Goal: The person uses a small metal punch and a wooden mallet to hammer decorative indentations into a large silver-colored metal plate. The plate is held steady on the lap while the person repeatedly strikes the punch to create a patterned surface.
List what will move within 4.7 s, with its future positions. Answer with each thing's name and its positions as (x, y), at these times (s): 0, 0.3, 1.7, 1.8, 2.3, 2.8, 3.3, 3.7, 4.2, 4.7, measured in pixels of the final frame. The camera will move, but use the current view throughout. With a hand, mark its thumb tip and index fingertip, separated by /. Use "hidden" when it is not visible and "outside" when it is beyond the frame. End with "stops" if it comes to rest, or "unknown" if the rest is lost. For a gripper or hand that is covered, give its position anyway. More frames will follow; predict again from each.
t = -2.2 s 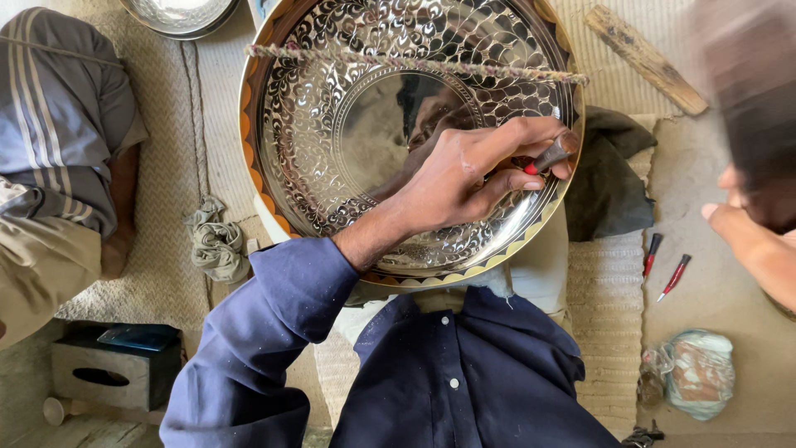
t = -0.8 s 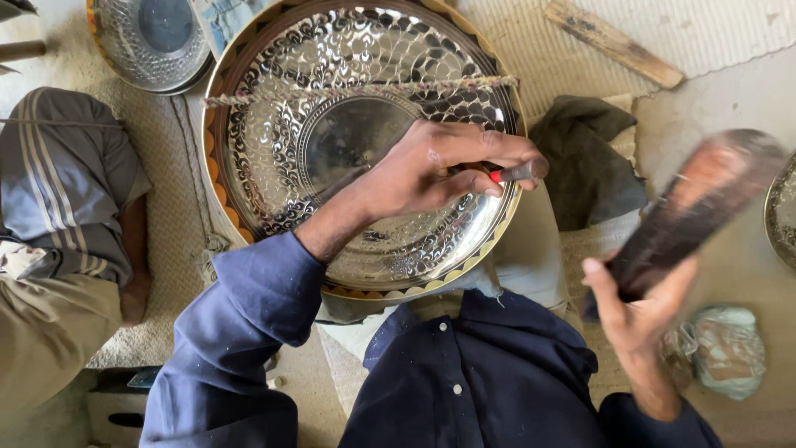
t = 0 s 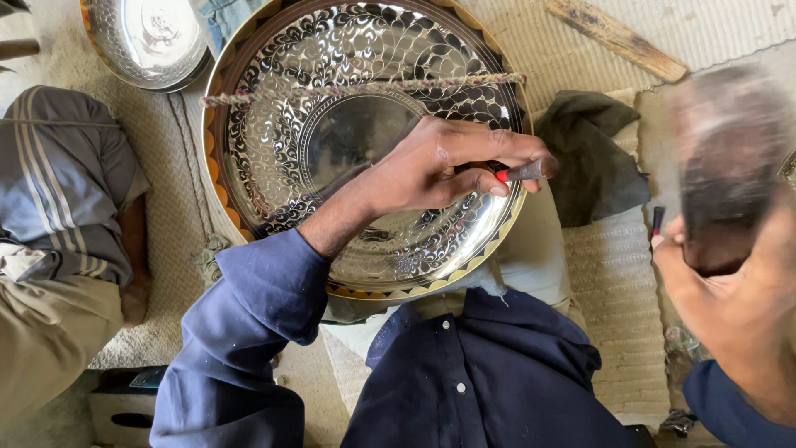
small metal punch with red grip: (525, 172) (521, 173) (521, 163) (520, 167) (461, 140) (466, 159) (463, 171) (466, 171) (477, 161) (473, 172)
dark wooden mallet: (728, 174) (641, 187) (774, 234) (733, 173) (639, 154) (620, 106) (542, 138) (549, 136) (631, 97) (564, 140)
left hand: (503, 191)/(542, 149) (503, 191)/(541, 149) (506, 182)/(545, 134) (504, 186)/(544, 143) (470, 159)/(467, 113) (465, 174)/(471, 135) (468, 181)/(475, 144) (471, 184)/(479, 147) (473, 185)/(478, 144) (472, 186)/(475, 156)
right hand: (676, 232)/(736, 187) (686, 245)/(711, 187) (722, 232)/(739, 216) (724, 222)/(744, 188) (710, 193)/(718, 134) (660, 168)/(666, 95) (636, 150)/(587, 94) (644, 172)/(609, 88) (636, 170)/(671, 41) (673, 172)/(630, 118)

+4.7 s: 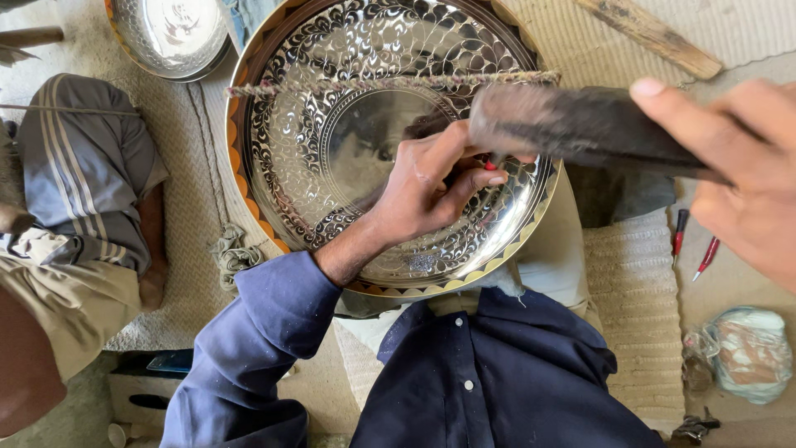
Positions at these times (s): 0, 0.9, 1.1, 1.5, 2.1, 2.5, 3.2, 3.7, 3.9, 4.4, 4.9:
small metal punch with red grip: (494, 162) (410, 220) (422, 217) (428, 216) (429, 215) (430, 213) (433, 217) (433, 218) (433, 218) (426, 217) (424, 218)
dark wooden mallet: (591, 131) (631, 182) (653, 169) (542, 189) (522, 179) (517, 165) (522, 176) (532, 142) (533, 148) (575, 87) (528, 187)
left hand: (492, 177)/(497, 146) (432, 233)/(394, 191) (441, 233)/(413, 194) (445, 235)/(426, 190) (445, 232)/(424, 187) (446, 234)/(427, 192) (446, 236)/(428, 191) (447, 236)/(431, 192) (445, 236)/(432, 193) (441, 229)/(423, 192) (442, 234)/(423, 198)
right hand: (706, 167)/(664, 109) (567, 232)/(607, 206) (592, 230)/(634, 190) (623, 215)/(593, 159) (623, 195)/(538, 138) (627, 190)/(532, 146) (622, 190)/(541, 143) (621, 196)/(544, 134) (624, 195)/(545, 139) (621, 165)/(610, 48) (641, 208)/(549, 151)

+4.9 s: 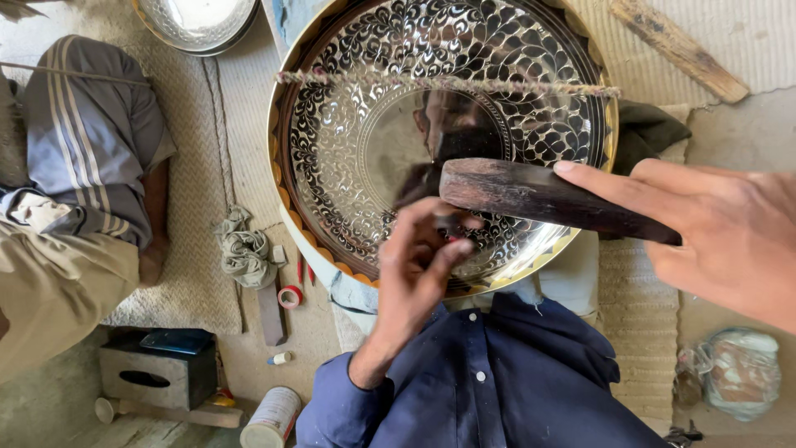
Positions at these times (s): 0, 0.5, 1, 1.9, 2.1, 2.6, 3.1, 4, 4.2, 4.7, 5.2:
small metal punch with red grip: (449, 224) outside (423, 227) (443, 220) (441, 227) (441, 216) (441, 211) (443, 221) (443, 222) (439, 224) (431, 218)
dark wooden mallet: (557, 199) (693, 279) (702, 278) (542, 192) (532, 181) (517, 182) (533, 147) (528, 188) (530, 190) (531, 184) (538, 177)
left hand: (466, 241)/(450, 203) (477, 431)/(493, 418) (454, 234)/(419, 200) (453, 230)/(436, 201) (447, 228)/(441, 207) (451, 228)/(433, 203) (454, 229)/(441, 195) (457, 230)/(446, 199) (457, 230)/(448, 200) (450, 228)/(437, 203) (455, 233)/(411, 196)
right hand: (672, 231)/(585, 165) (581, 260)/(649, 242) (581, 271)/(636, 233) (624, 230)/(594, 153) (647, 215)/(632, 154) (630, 190)/(553, 155) (642, 189)/(563, 144) (639, 194)/(571, 147) (642, 198)/(571, 146) (654, 186)/(567, 150) (656, 196)/(579, 136)

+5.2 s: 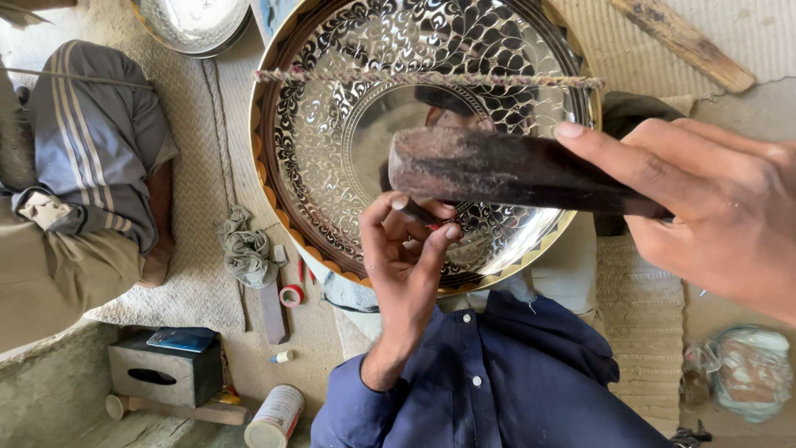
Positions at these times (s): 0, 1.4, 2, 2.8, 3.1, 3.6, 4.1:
small metal punch with red grip: (423, 214) (448, 213) stops
dark wooden mallet: (525, 172) (533, 148) (536, 157) (539, 153) (554, 126) (550, 147) (535, 153)
left hand: (447, 229)/(402, 193) (464, 228)/(446, 196) (465, 232)/(450, 196) (462, 231)/(453, 196) (459, 230)/(442, 198) (460, 223)/(437, 192) (462, 226)/(444, 196)
right hand: (645, 189)/(562, 129) (638, 184)/(567, 115) (636, 192)/(565, 123) (654, 187)/(574, 126) (645, 182)/(580, 106) (609, 180)/(573, 111) (629, 197)/(562, 118)

